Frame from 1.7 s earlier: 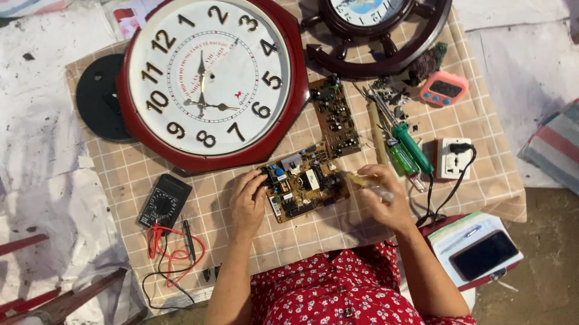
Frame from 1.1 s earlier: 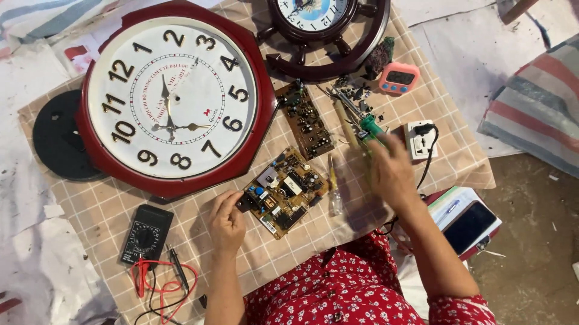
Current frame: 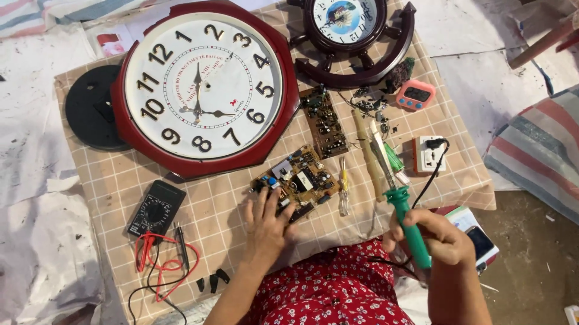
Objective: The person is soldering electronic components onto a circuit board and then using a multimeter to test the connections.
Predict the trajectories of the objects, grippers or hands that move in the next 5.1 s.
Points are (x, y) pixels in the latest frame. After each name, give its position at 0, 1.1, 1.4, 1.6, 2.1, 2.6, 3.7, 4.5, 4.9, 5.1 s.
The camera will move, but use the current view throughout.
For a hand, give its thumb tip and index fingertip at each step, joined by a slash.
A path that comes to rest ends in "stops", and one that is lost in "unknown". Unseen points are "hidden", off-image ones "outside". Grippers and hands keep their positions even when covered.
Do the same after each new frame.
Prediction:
green-handled soldering iron: (399, 200) (351, 216) (382, 199) (382, 190) (383, 191) (364, 185) (374, 186) (363, 187) stops
left hand: (308, 236)/(293, 203) (339, 203)/(343, 203) (329, 221)/(325, 205) (350, 207)/(359, 192) (276, 223)/(251, 196) (280, 221)/(255, 196) (274, 221)/(251, 185) (273, 195)/(254, 171) (273, 197)/(246, 167) (272, 202)/(241, 171)
right hand: (423, 243)/(408, 226) (375, 238)/(369, 201) (419, 206)/(402, 206) (416, 208)/(405, 200) (407, 188)/(401, 198) (384, 189)/(380, 199) (376, 186)/(375, 191) (361, 189)/(364, 191) stops

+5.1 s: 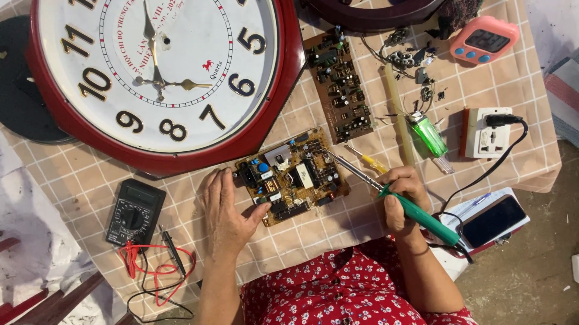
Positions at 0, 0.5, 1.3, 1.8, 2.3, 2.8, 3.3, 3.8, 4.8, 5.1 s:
green-handled soldering iron: (389, 194) (388, 195) (378, 204) (375, 217) (391, 205) (381, 200) (379, 197) (379, 197) (400, 203) (403, 203)
yellow and clear tester screwdriver: (376, 165) (376, 165) (376, 165) (388, 174) (229, 205) (223, 213) stops
left hand: (270, 205)/(227, 169) (274, 226)/(237, 193) (275, 209)/(270, 195) (401, 162)/(394, 168) (246, 199)/(237, 197) (224, 213)/(218, 215) stops
right hand: (388, 195)/(392, 194) (388, 194)/(389, 196) (373, 207)/(375, 204) (364, 217)/(363, 210) (386, 207)/(387, 204) (379, 203)/(383, 202) (377, 200)/(382, 199) (380, 199)/(384, 199) (406, 203)/(408, 202) (410, 203)/(412, 202)

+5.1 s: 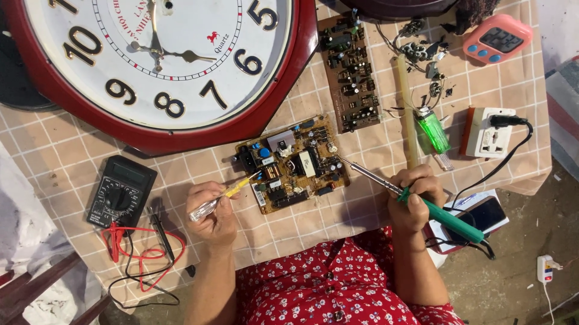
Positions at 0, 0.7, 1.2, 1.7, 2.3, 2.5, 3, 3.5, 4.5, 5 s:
green-handled soldering iron: (407, 197) (406, 196) (406, 196) (413, 197) (410, 196) (410, 195) (410, 196) (406, 212) stops
right hand: (416, 196)/(416, 196) (414, 193)/(415, 194) (415, 194)/(414, 195) (422, 196)/(419, 196) (418, 196)/(415, 194) (417, 194)/(415, 193) (418, 194)/(414, 195) (415, 213)/(412, 210) (411, 211)/(411, 205) (412, 212)/(408, 209)

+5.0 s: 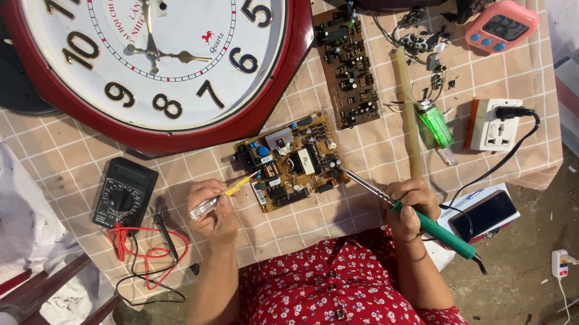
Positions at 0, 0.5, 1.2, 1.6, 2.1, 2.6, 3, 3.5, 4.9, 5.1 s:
green-handled soldering iron: (402, 209) (401, 209) (408, 218) (404, 215) (402, 214) (397, 215) (399, 213) (408, 214) (377, 214) (376, 215)
right hand: (411, 208)/(408, 205) (408, 209)/(405, 208) (416, 218)/(412, 215) (411, 215)/(409, 214) (413, 214)/(409, 213) (402, 216)/(402, 215) (406, 213)/(404, 211) (416, 214)/(413, 211) (380, 215)/(379, 213) (378, 214)/(379, 214)

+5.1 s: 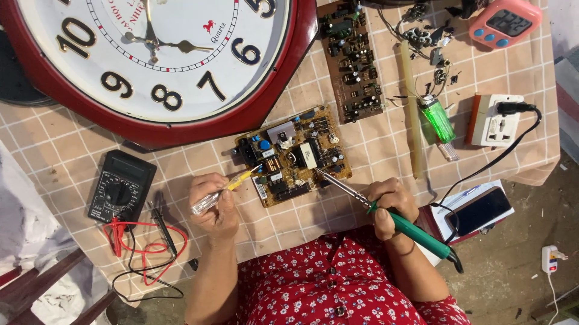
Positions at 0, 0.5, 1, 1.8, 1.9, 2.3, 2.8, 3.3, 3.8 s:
green-handled soldering iron: (378, 209) (380, 208) (381, 207) (381, 205) (381, 205) (382, 203) (382, 204) (381, 205) (367, 205)
yellow and clear tester screwdriver: (223, 190) (221, 194) (221, 196) (223, 192) (224, 193) (227, 195) (238, 204) stops
left hand: (225, 190)/(220, 188) (221, 193)/(218, 192) (221, 193)/(218, 194) (226, 190)/(222, 187) (227, 190)/(225, 187) (229, 192)/(227, 191) (242, 205)/(238, 203) stops
right hand: (381, 208)/(380, 208) (384, 208)/(383, 206) (386, 206)/(386, 205) (387, 204)/(385, 201) (388, 204)/(386, 201) (389, 203)/(387, 200) (386, 201)/(384, 201) (385, 205)/(383, 202) (367, 204)/(367, 204)

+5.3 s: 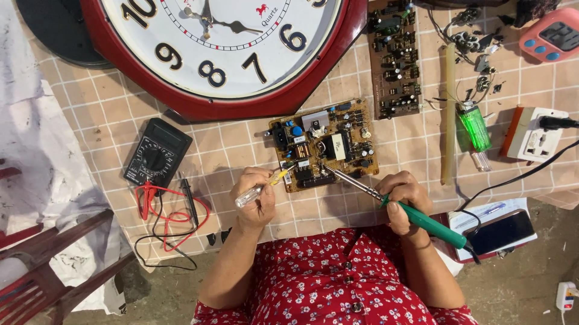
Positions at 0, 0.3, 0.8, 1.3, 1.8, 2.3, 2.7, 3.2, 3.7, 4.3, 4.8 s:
green-handled soldering iron: (390, 202) (414, 212) (407, 206) (406, 206) (406, 206) (407, 206) (414, 203) (430, 173) stops
yellow and clear tester screwdriver: (265, 185) (260, 192) (270, 191) (270, 188) (270, 188) (270, 187) (241, 175) (247, 166) stops
left hand: (270, 184)/(267, 184) (262, 193)/(262, 191) (273, 189)/(272, 191) (275, 186)/(273, 188) (275, 183)/(272, 185) (274, 183)/(272, 184) (244, 172)/(243, 171) (248, 164)/(247, 162) stops
right hand: (392, 199)/(392, 201) (420, 210)/(417, 209) (412, 202)/(409, 205) (413, 202)/(409, 205) (412, 202)/(408, 204) (413, 202)/(408, 203) (419, 201)/(416, 201) (442, 173)/(438, 173) (438, 168)/(433, 168) (441, 164)/(435, 167) (436, 167)/(430, 168)

